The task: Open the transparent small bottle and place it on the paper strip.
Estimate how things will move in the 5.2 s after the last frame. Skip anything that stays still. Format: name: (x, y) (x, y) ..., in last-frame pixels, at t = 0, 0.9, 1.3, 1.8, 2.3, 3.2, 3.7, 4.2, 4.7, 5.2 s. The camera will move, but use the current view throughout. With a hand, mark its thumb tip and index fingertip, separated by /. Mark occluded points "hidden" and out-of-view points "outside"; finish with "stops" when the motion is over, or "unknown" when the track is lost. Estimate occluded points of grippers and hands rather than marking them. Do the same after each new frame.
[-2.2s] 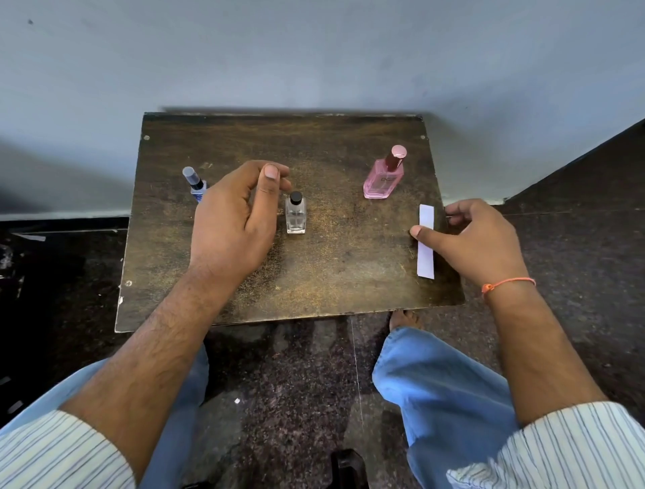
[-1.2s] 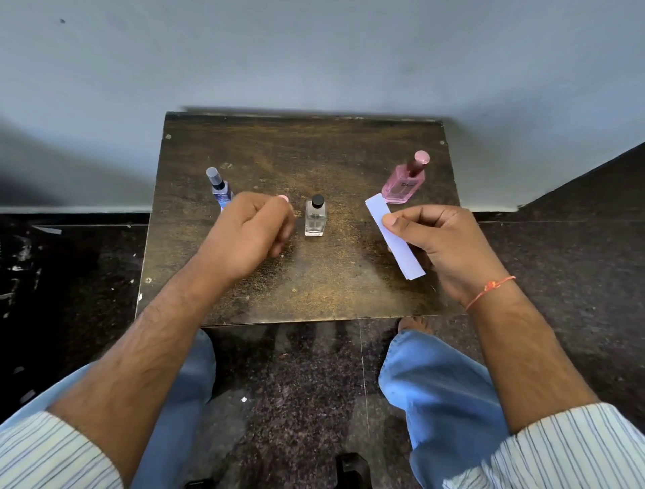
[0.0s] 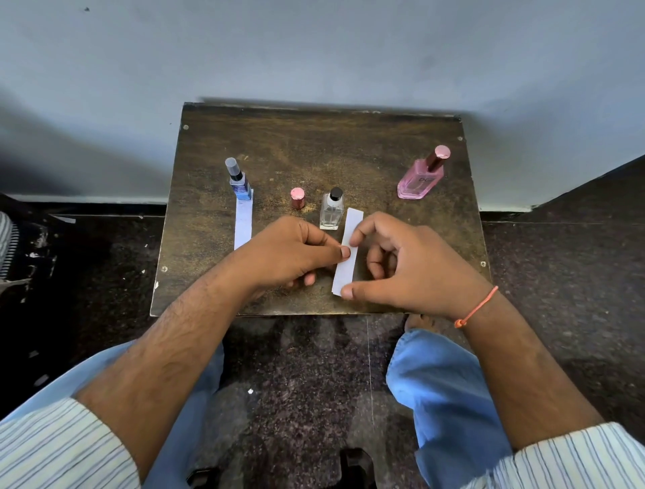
white paper strip: (348, 252) (349, 253) (348, 254) (352, 256) (349, 244) (351, 239) (350, 240) (350, 241) (351, 252) (345, 264)
left hand: (347, 249)/(344, 263) (347, 251)/(344, 267) (344, 253)/(348, 267) (342, 250)/(354, 257) (343, 243)/(358, 256) (343, 242)/(361, 254) (341, 243)/(360, 253) (342, 242)/(357, 255) (336, 243)/(360, 249) (353, 254)/(367, 263)
right hand: (346, 295)/(358, 249) (351, 294)/(350, 250) (354, 260)/(350, 250) (366, 246)/(365, 244) (358, 260)/(360, 250) (337, 272)/(351, 243) (344, 273)/(354, 244) (353, 261)/(358, 247) (368, 244)/(365, 241) (361, 254)/(369, 238)

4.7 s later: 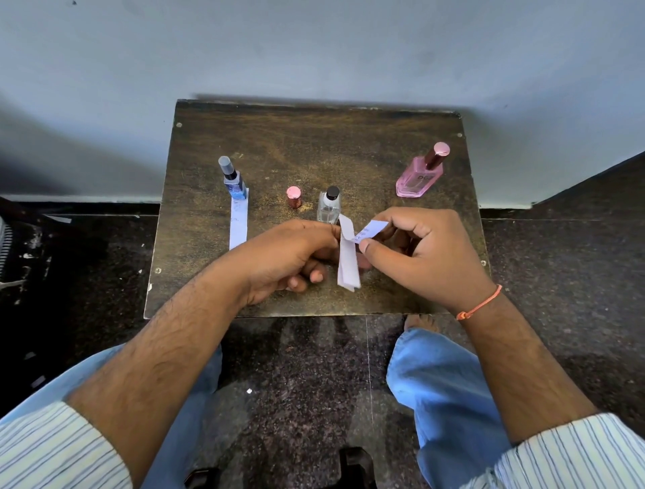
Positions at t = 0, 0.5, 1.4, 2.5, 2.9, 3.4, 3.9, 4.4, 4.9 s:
white paper strip: (349, 252) (342, 265) (339, 271) (362, 251) (355, 252) (385, 242) (467, 240) (466, 245) (446, 246)
white paper strip: hidden hidden hidden hidden hidden (364, 253) (366, 265) (361, 280) (325, 247)
left hand: (333, 243)/(358, 249) (350, 254)/(365, 263) (338, 259)/(352, 268) (358, 245)/(374, 248) (354, 246)/(364, 253) (359, 249)/(368, 255) (362, 282)/(349, 259) (356, 287)/(353, 278) (327, 252)/(321, 264)
right hand: (366, 244)/(363, 241) (359, 254)/(366, 238) (363, 226)/(359, 223) (389, 209)/(383, 199) (393, 220)/(372, 208) (397, 220)/(402, 220) (463, 215)/(463, 212) (461, 217)/(465, 216) (432, 203)/(435, 205)

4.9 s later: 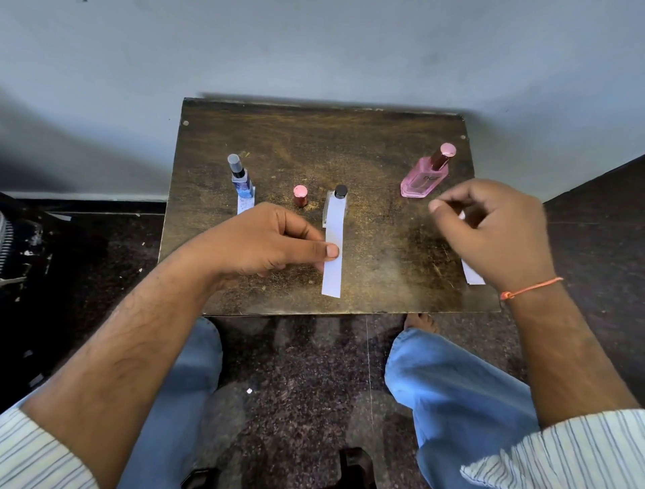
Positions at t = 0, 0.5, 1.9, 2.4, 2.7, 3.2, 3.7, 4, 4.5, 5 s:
small clear glass perfume bottle: (336, 205) (336, 205) (363, 221) (346, 210) (343, 206) (354, 211) (358, 199) (360, 205) (364, 215) (370, 210)
white paper strip: (334, 245) (320, 246) (317, 222) (315, 217) (313, 214) (313, 215) (315, 216) (316, 219) (318, 225) (320, 239)
left hand: (336, 250)/(328, 262) (315, 253)/(315, 255) (318, 217)/(317, 232) (316, 211)/(317, 228) (313, 210)/(316, 224) (314, 210)/(316, 226) (314, 212)/(317, 226) (317, 213)/(317, 230) (317, 220)/(315, 236) (319, 235)/(315, 251)
right hand: (437, 203)/(440, 205) (339, 223)/(342, 183) (341, 185)/(336, 212) (341, 196)/(332, 187) (328, 217)/(331, 185) (352, 186)/(329, 188) (336, 202)/(335, 179) (360, 181)/(332, 188) (365, 167)/(337, 206) (347, 192)/(344, 210)

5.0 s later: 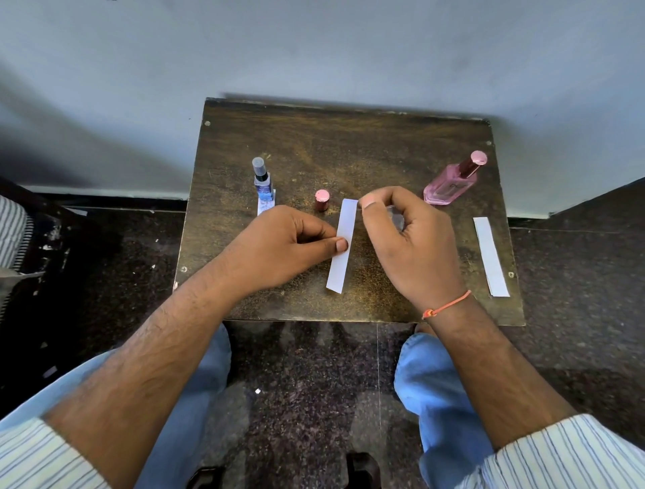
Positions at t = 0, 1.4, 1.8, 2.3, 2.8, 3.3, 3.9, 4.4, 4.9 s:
small clear glass perfume bottle: (396, 218) (412, 213) (408, 212) (401, 226) (414, 223) (407, 222) (384, 215) (376, 207) (376, 207)
metallic pink bottle cap: (321, 201) (321, 201) (321, 201) (321, 201) (321, 201) (329, 204) (346, 262) (333, 262) (330, 255)
white paper strip: (342, 246) (341, 245) (341, 242) (347, 237) (364, 235) (362, 238) (349, 233) stops
left hand: (341, 241)/(336, 258) (343, 240)/(343, 250) (341, 238)/(344, 245) (348, 231)/(350, 240) (334, 210)/(330, 187) (334, 207)/(329, 198) (352, 274)/(346, 265) (340, 274)/(337, 263) (336, 267)/(331, 256)
right hand: (372, 199)/(368, 217) (392, 191)/(376, 202) (377, 188)/(377, 211) (362, 222)/(361, 227) (378, 219)/(376, 228) (376, 218)/(383, 234) (363, 219)/(377, 237) (361, 210)/(378, 233) (356, 204)/(370, 214)

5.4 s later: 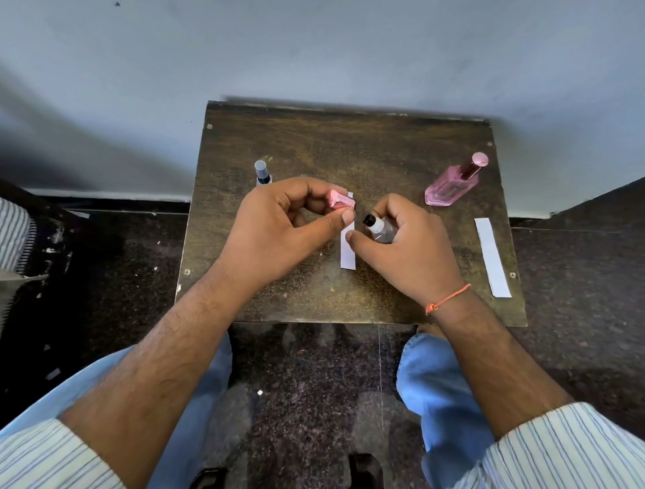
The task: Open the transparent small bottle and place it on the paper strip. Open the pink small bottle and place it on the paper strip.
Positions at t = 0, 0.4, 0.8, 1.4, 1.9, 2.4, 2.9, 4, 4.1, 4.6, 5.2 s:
small clear glass perfume bottle: (381, 229) (388, 233) (385, 235) (393, 198) (371, 188) (354, 187) stops
metallic pink bottle cap: (342, 201) (367, 221) (365, 227) (369, 177) (378, 166) (366, 165) stops
white paper strip: (493, 257) (493, 257) (493, 257) (493, 257) (493, 257) (493, 257) (493, 257) (493, 257) (493, 257) (520, 252) (404, 253)
left hand: (347, 214)/(343, 198) (366, 236)/(366, 223) (362, 240)/(371, 225) (344, 234)/(350, 207) (352, 259)/(353, 217) (347, 261)/(349, 218) (348, 256)/(348, 219) (395, 239)/(387, 248) (395, 238)/(388, 247) (393, 240)/(389, 247) (373, 233)/(378, 237)
right hand: (350, 231)/(374, 228) (356, 237)/(377, 227) (356, 246)/(373, 225) (378, 208)/(386, 180) (366, 197)/(376, 169) (356, 195)/(362, 167) (361, 204)/(366, 162) (465, 213)/(493, 221) (468, 227)/(504, 228) (501, 240)/(517, 247) (393, 241)/(399, 253)

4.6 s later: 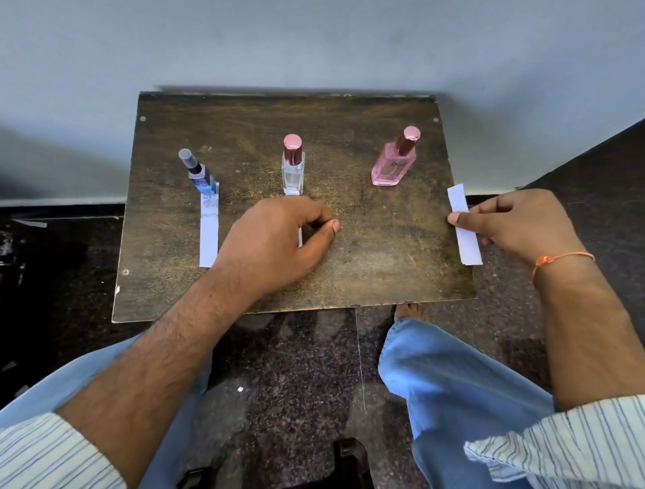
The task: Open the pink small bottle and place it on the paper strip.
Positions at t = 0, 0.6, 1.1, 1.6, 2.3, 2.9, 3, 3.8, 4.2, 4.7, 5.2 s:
white paper strip: (465, 225) (344, 235) (339, 232) (316, 238) (316, 230) (314, 244) (321, 243) (336, 257) (339, 230) (315, 195) (315, 228)
white paper strip: hidden (330, 248) (295, 236) (304, 256) (301, 248) (299, 252) (311, 252) (302, 238) (302, 231) (324, 248) (325, 241)
left hand: (333, 222)/(331, 230) (313, 217)/(319, 221) (302, 213)/(305, 215) (308, 218)/(316, 197) (301, 209)/(310, 196) (301, 215)/(306, 204) (302, 217)/(308, 205) (297, 218)/(297, 222) (291, 211)/(292, 222) (313, 230)/(311, 241) (316, 225)/(319, 233)
right hand: (447, 215)/(463, 220) (334, 224)/(340, 235) (328, 220)/(331, 178) (328, 217)/(327, 195) (328, 219)/(326, 197) (318, 212)/(312, 227) (317, 217)/(315, 231) (312, 231)/(320, 238) (333, 205)/(340, 216) (328, 206)/(324, 204) (326, 215)/(329, 219)

